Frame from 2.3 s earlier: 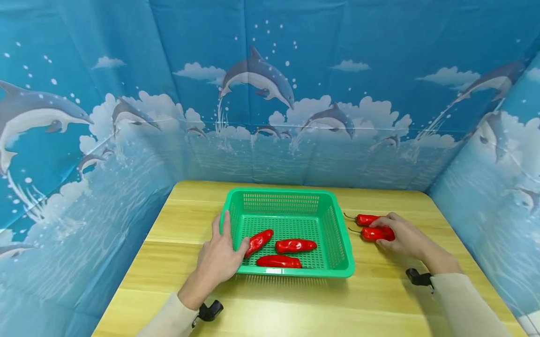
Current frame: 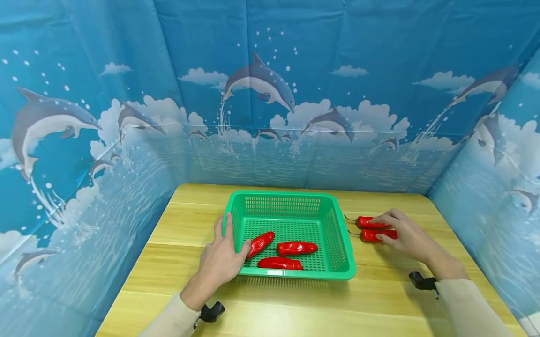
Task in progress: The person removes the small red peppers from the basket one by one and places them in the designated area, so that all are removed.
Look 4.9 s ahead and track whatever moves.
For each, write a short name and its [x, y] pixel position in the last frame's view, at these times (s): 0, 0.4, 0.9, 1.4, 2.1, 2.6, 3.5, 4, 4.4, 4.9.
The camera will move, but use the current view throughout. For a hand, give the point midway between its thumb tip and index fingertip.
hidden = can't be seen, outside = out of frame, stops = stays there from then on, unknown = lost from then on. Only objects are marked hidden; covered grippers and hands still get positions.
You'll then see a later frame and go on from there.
right hand: [381, 231] [379, 227] [371, 223] [355, 221] [327, 228] [315, 233] [301, 239] [298, 246] [297, 250] [296, 254]

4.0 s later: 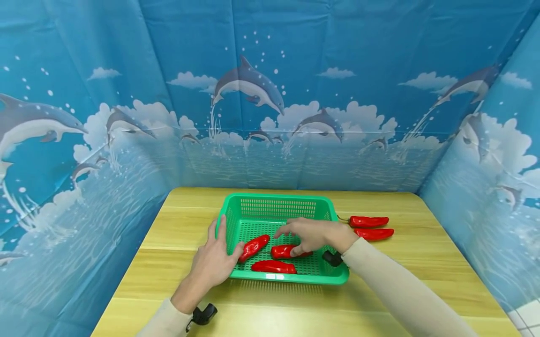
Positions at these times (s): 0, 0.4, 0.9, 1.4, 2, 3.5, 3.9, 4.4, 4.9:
small red pepper: [288, 252] [288, 252] [287, 252] [287, 252] [287, 251] [288, 247] [289, 245] [291, 244] [295, 244]

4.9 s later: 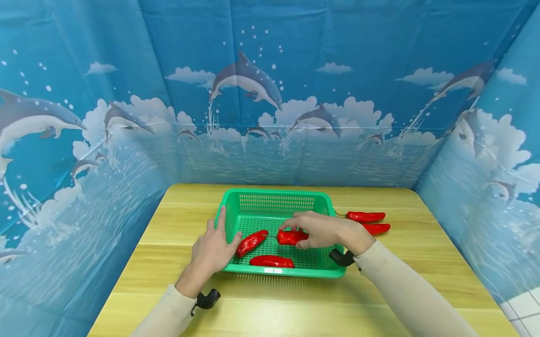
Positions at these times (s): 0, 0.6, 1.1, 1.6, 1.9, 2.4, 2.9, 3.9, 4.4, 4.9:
small red pepper: [293, 238] [298, 234] [302, 233] [305, 230] [308, 228] [317, 227] [329, 226] [341, 225] [348, 226] [351, 227]
right hand: [296, 240] [300, 236] [305, 234] [308, 233] [309, 231] [316, 230] [329, 228] [341, 228] [347, 229] [351, 229]

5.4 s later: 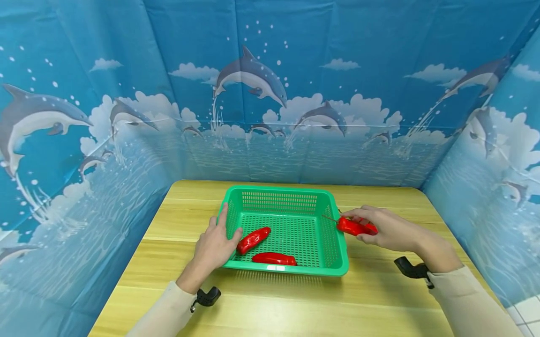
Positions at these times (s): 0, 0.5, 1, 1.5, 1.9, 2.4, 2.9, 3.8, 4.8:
small red pepper: [357, 227] [358, 225] [359, 224] [365, 225] [368, 228] [370, 231] [372, 236] [372, 238] [371, 240]
right hand: [357, 228] [361, 228] [365, 228] [370, 228] [375, 229] [377, 235] [378, 240] stops

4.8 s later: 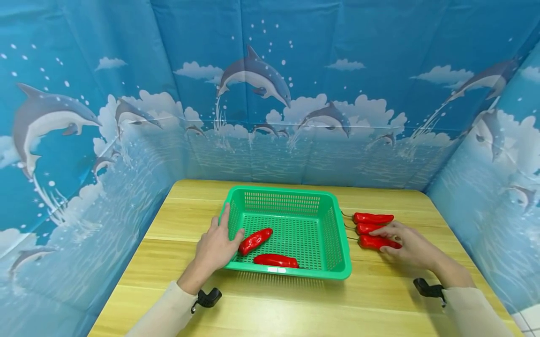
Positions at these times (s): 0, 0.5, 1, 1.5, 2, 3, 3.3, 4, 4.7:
small red pepper: [378, 242] [378, 243] [389, 240] stops
left hand: [244, 216] [244, 216] [241, 216] [242, 224] [242, 228] stops
right hand: [382, 243] [382, 243] [375, 240] [361, 230] [341, 226] [296, 243] [290, 248] [288, 263] [293, 255]

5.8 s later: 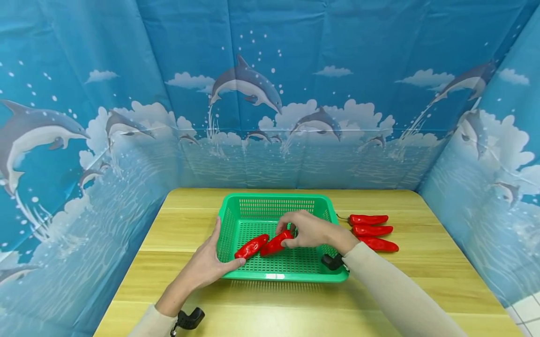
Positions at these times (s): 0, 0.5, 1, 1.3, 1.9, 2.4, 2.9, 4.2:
small red pepper: [277, 242] [279, 236] [284, 233] [287, 232] [295, 229] [303, 224] [312, 223] [336, 231]
right hand: [288, 241] [287, 230] [291, 221] [295, 224] [299, 222] [304, 218] [310, 217] [335, 225]

